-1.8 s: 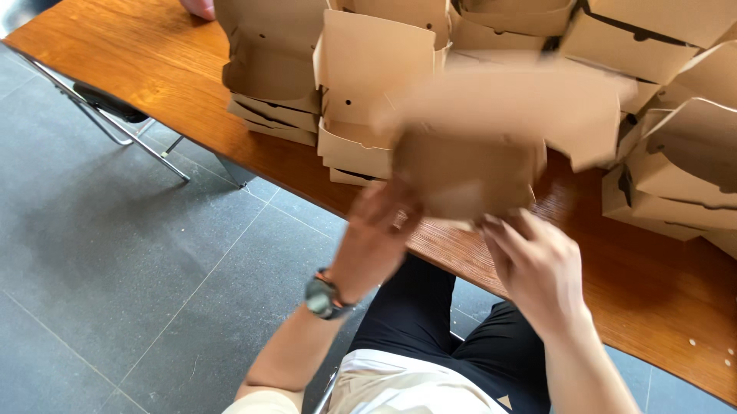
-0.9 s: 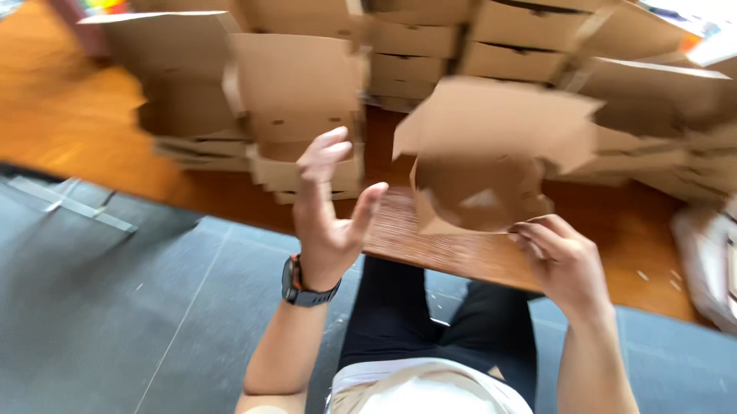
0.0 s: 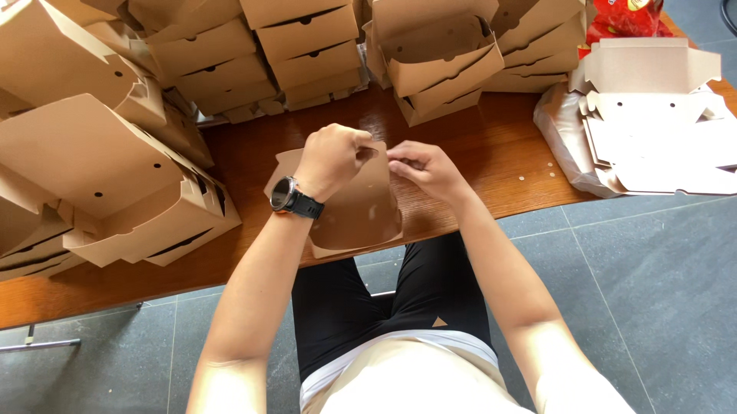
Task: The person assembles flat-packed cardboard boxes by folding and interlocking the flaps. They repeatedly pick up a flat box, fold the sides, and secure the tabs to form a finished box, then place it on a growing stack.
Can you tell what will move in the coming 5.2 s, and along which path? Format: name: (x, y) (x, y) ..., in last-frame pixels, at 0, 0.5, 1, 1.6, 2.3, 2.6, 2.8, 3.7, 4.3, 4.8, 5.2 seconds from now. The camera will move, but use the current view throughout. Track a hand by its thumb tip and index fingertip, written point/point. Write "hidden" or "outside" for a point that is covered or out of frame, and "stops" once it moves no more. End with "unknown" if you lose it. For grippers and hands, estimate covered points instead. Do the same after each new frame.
folded brown cardboard box: (349, 198) (345, 200) (350, 202) (351, 192) (348, 199) (344, 201) (346, 206) (366, 213) (362, 212) (357, 201) (355, 203)
left hand: (366, 152)/(373, 151) (372, 160)/(375, 149) (368, 155)/(374, 150) (271, 177)/(298, 166) (291, 178)/(304, 182) (287, 175)/(296, 182) (294, 181)/(302, 193) (311, 206)/(311, 208) (344, 204)/(283, 163) (299, 204)/(296, 170) (297, 196)/(297, 184)
right hand: (389, 165)/(382, 158) (378, 152)/(377, 154) (385, 179)/(386, 183) (387, 169)/(384, 170) (374, 180)/(382, 184) (372, 185)/(380, 185) (362, 176)/(378, 140) (299, 188)/(308, 189) (297, 175)/(299, 171) (399, 173)/(390, 119) (395, 188)/(400, 176)

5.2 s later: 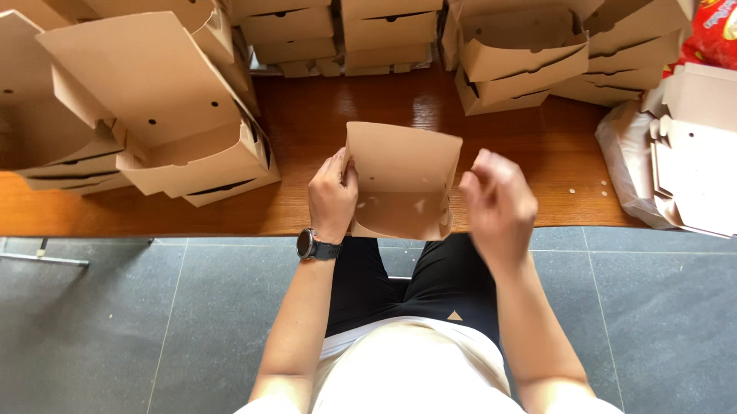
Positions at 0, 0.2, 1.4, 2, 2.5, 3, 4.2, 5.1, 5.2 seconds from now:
folded brown cardboard box: (401, 182) (399, 182) (128, 69) (156, 74) (140, 89) stops
die-cut cardboard box blank: (700, 147) (700, 147) (700, 147) (700, 147) (700, 147) (700, 147) (700, 147) (718, 153) (725, 154)
left hand: (349, 163)/(352, 150) (348, 169)/(349, 157) (167, 176)/(118, 156) (171, 178)/(101, 163) (177, 183)/(103, 174) (200, 205)/(148, 193) (627, 212)/(639, 212) (666, 182)/(685, 169) (663, 178)/(680, 158)
right hand: (465, 173)/(474, 162) (414, 255)/(410, 231) (177, 137)/(170, 139) (207, 129)/(200, 125) (201, 153)/(145, 100) (269, 190)/(273, 150) outside outside outside

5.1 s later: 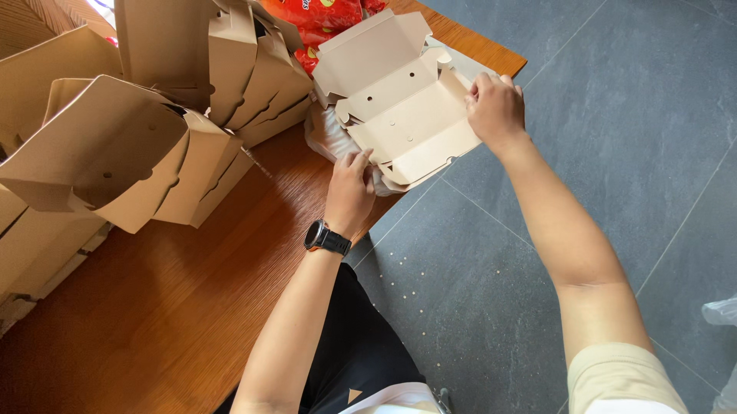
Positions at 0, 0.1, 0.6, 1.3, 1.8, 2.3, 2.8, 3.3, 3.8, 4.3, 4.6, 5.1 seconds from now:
die-cut cardboard box blank: (397, 101) (404, 95) (451, 69) (330, 269) (280, 269) (162, 404) (106, 372) (119, 371) (109, 385) (94, 407) (90, 407) (93, 399)
left hand: (370, 170)/(373, 149) (365, 169)/(362, 144) (352, 195)/(333, 161) (247, 332)/(245, 322) (249, 338)/(254, 338) outside (155, 373)/(158, 364) (170, 346)/(171, 345) (170, 368)/(168, 363) stops
right hand: (471, 97)/(476, 97) (484, 80)/(490, 81) (563, 44)/(567, 37) (371, 238)/(375, 230) (351, 372)/(336, 341) (288, 366)/(270, 330) (205, 347)/(188, 313) (213, 372)/(192, 333) (227, 346)/(229, 335) (179, 354)/(177, 353) (180, 352)/(180, 351) (181, 347)/(187, 341)

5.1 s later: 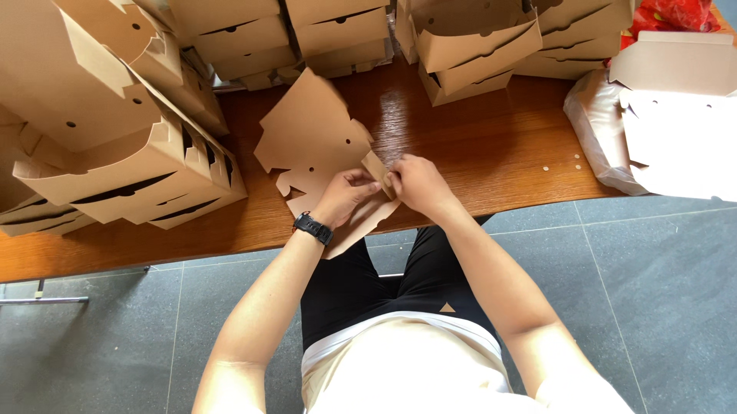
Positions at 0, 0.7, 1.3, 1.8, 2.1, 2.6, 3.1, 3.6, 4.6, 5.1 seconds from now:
die-cut cardboard box blank: (326, 164) (323, 165) (332, 152) (334, 155) (341, 159) (344, 166) (339, 172) (332, 186) (349, 189) (348, 192)
left hand: (385, 187)/(383, 177) (387, 184)/(385, 166) (395, 182)/(392, 163) (397, 171)/(389, 163) (368, 190)/(383, 187) (373, 221)/(370, 224) (386, 208)/(389, 206) (388, 197)/(388, 196) (407, 180)/(408, 180) (412, 181)/(413, 181)
right hand: (392, 176)/(393, 177) (392, 173)/(395, 172) (397, 167)/(397, 168) (394, 167)/(401, 169) (412, 150)/(417, 154) (400, 185)/(405, 178) (436, 201)/(431, 205) (434, 196)/(436, 178) (436, 174)/(432, 184) (446, 169)/(445, 167)

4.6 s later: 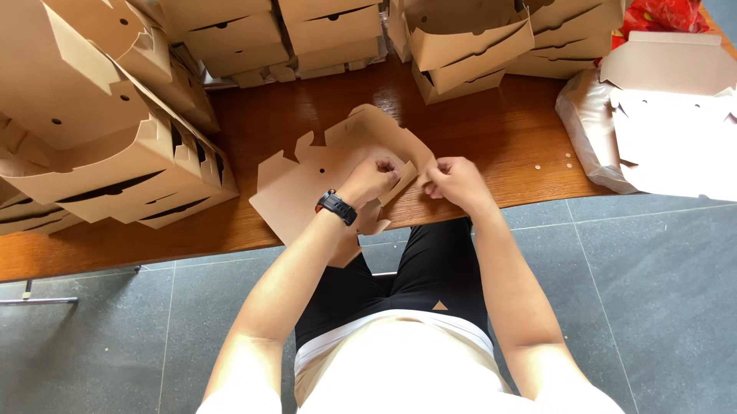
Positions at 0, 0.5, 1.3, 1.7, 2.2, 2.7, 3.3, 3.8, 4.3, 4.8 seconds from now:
die-cut cardboard box blank: (340, 184) (339, 187) (339, 181) (336, 176) (338, 172) (342, 176) (341, 169) (337, 171) (339, 191) (343, 200)
left hand: (398, 176)/(399, 176) (403, 177)/(404, 176) (412, 178)/(411, 168) (415, 186)/(419, 171) (414, 186)/(420, 179) (423, 205)/(419, 178) (400, 193)/(400, 195) (381, 187)/(382, 188) (396, 187)/(396, 190) (400, 181)/(405, 182)
right hand: (426, 169)/(422, 179) (436, 164)/(436, 163) (435, 175)/(432, 169) (426, 168)/(434, 158) (436, 164)/(440, 137) (431, 167)/(433, 153) (426, 173)/(419, 156) (441, 189)/(428, 183) (440, 168)/(439, 168) (419, 180)/(417, 187)

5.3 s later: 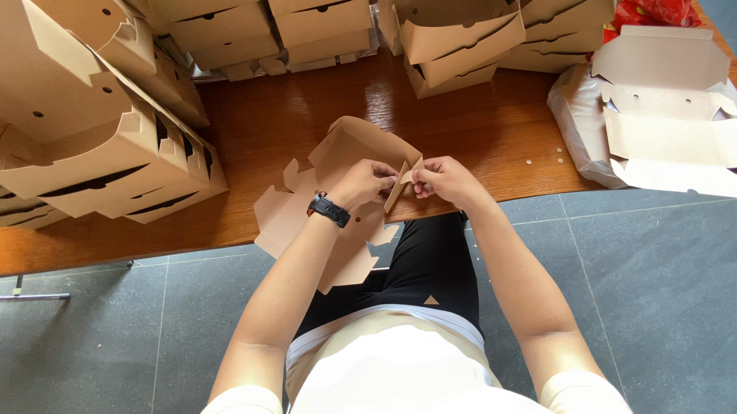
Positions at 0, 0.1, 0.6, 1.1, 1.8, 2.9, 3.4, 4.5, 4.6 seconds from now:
left hand: (396, 180)/(402, 177) (397, 180)/(403, 177) (405, 180)/(407, 175) (404, 176)/(409, 171) (405, 174)/(402, 176) (382, 180)/(382, 173) (382, 195)/(387, 183) stops
right hand: (411, 176)/(410, 181) (412, 176)/(411, 182) (406, 181)/(405, 189) (407, 172)/(406, 186) (413, 206)/(408, 202) (398, 185)/(395, 183) (397, 189)/(396, 188) (402, 194)/(401, 201) (400, 195)/(399, 201)

